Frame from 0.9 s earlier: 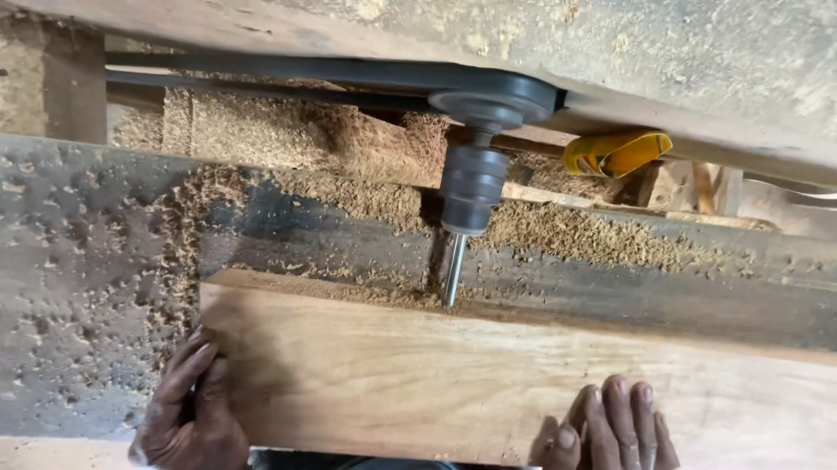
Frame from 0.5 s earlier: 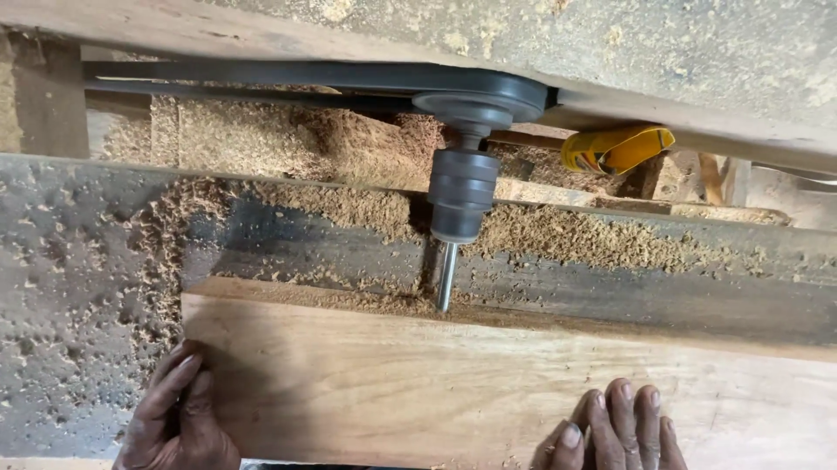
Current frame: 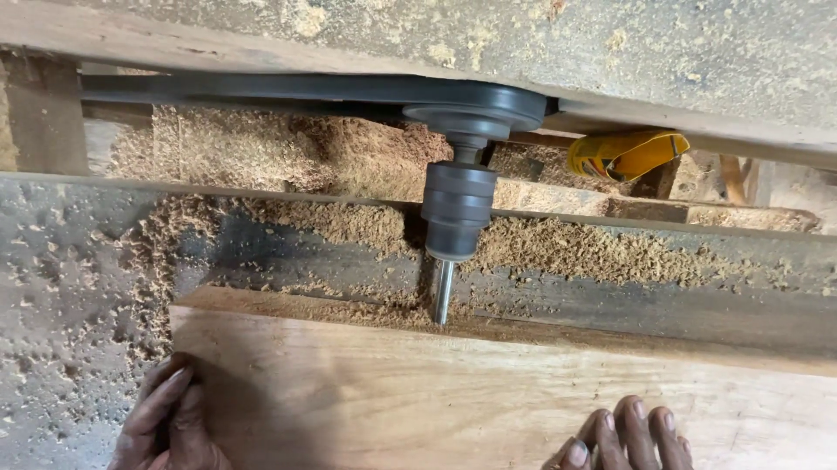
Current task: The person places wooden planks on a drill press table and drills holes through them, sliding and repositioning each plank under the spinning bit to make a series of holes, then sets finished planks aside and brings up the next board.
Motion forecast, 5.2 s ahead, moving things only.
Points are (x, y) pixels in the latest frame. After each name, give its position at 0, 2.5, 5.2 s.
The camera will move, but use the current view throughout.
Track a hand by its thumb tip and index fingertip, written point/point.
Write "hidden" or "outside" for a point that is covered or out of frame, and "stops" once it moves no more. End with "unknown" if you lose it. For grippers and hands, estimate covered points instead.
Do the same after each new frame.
long light wooden plank: (497, 402) (499, 369) (509, 377)
left hand: (191, 388)/(187, 384) (157, 362)/(155, 354) (242, 307)/(226, 263)
right hand: (589, 434)/(604, 415) (595, 410)/(600, 396) (589, 425)/(591, 404)

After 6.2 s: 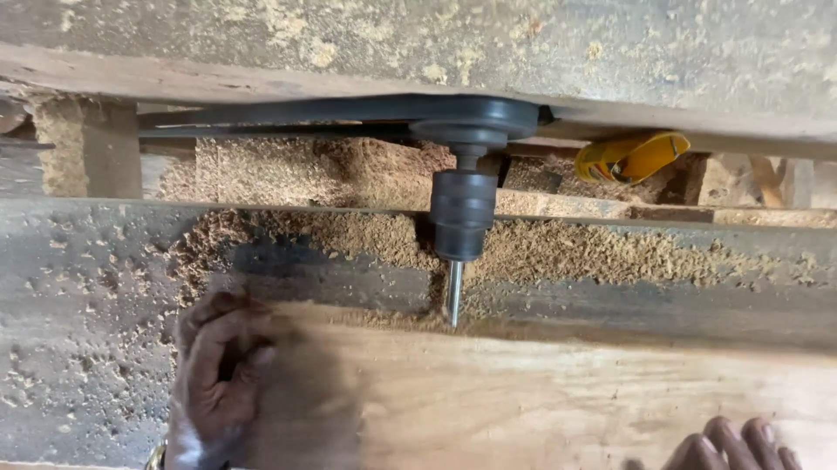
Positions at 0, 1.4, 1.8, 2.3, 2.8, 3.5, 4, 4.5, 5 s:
long light wooden plank: (523, 402) (514, 379) (525, 365) (592, 419) (569, 450) (461, 423) (437, 402) stops
left hand: (272, 342)/(258, 308) (166, 412)/(213, 374) (174, 375)/(217, 345) (256, 345)/(212, 308) (304, 380)/(268, 322) (294, 411)/(270, 364) (291, 408)/(261, 370) (290, 398)/(264, 360) (296, 393)/(269, 354)
right hand: (712, 448)/(729, 444) (703, 450)/(714, 419) (715, 433)/(709, 416) (737, 446)/(738, 419) (709, 454)/(718, 446) (460, 408)/(499, 362) (464, 406)/(508, 363) (455, 396)/(503, 356) (455, 392)/(500, 351)

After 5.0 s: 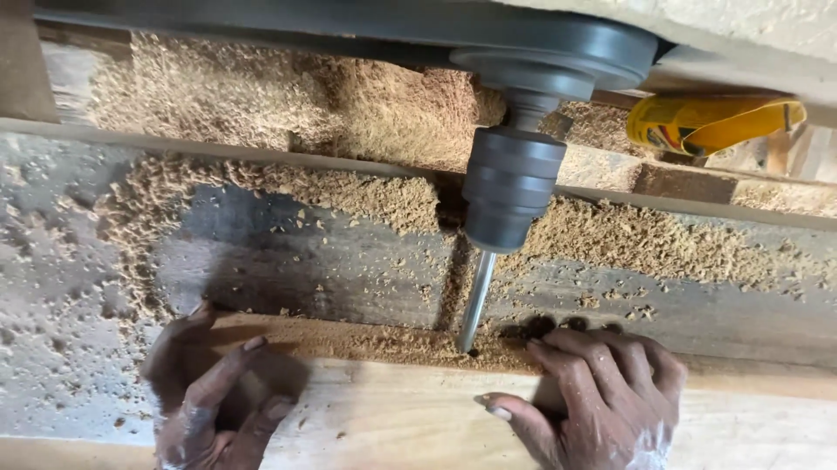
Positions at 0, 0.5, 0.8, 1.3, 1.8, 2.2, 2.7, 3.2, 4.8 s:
long light wooden plank: (464, 409) (470, 403) (495, 429) (523, 432) (515, 422) (517, 416) (520, 409) (526, 388) (550, 413)
left hand: (291, 394)/(253, 347) (293, 387)/(254, 337) (295, 390)/(252, 335) (290, 390)/(257, 335) (276, 371)/(244, 319) (282, 366)/(249, 315) (283, 358)/(248, 299) (286, 326)/(254, 267) (270, 356)/(252, 302)
right hand: (488, 395)/(539, 347) (489, 388)/(542, 341) (502, 404)/(558, 353) (546, 424)/(566, 397) (551, 400)/(562, 396) (553, 395)/(566, 389) (561, 391)/(570, 386) (566, 374)/(578, 369) (534, 418)/(557, 388)

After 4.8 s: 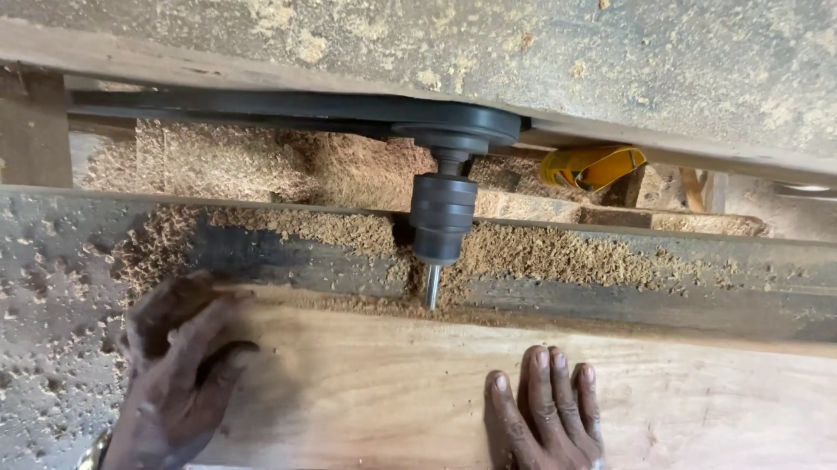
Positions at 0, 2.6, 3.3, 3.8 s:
long light wooden plank: (490, 385) outside (324, 431) (321, 463)
left hand: (258, 354)/(245, 305) outside outside outside
right hand: (489, 407)/(499, 370) outside outside unknown

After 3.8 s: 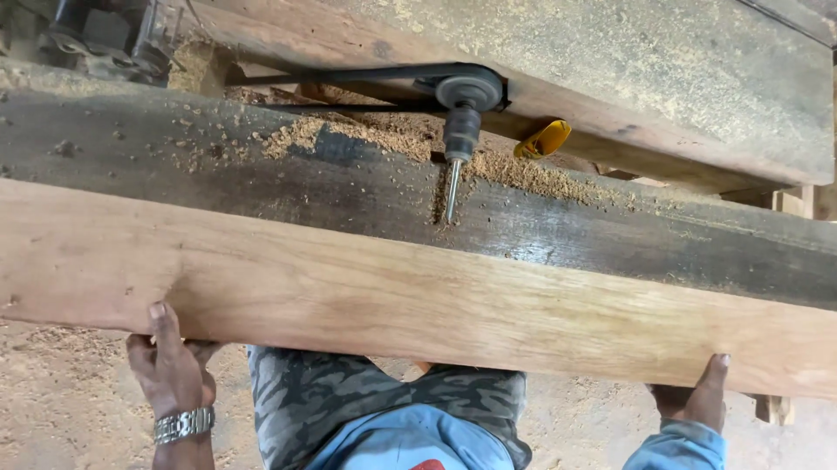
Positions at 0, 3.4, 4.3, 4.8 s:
long light wooden plank: (418, 300) (416, 251) (371, 257) (383, 255)
left hand: (152, 303)/(152, 318) (241, 228)/(199, 245) (248, 249)/(196, 262) (268, 237)/(216, 257)

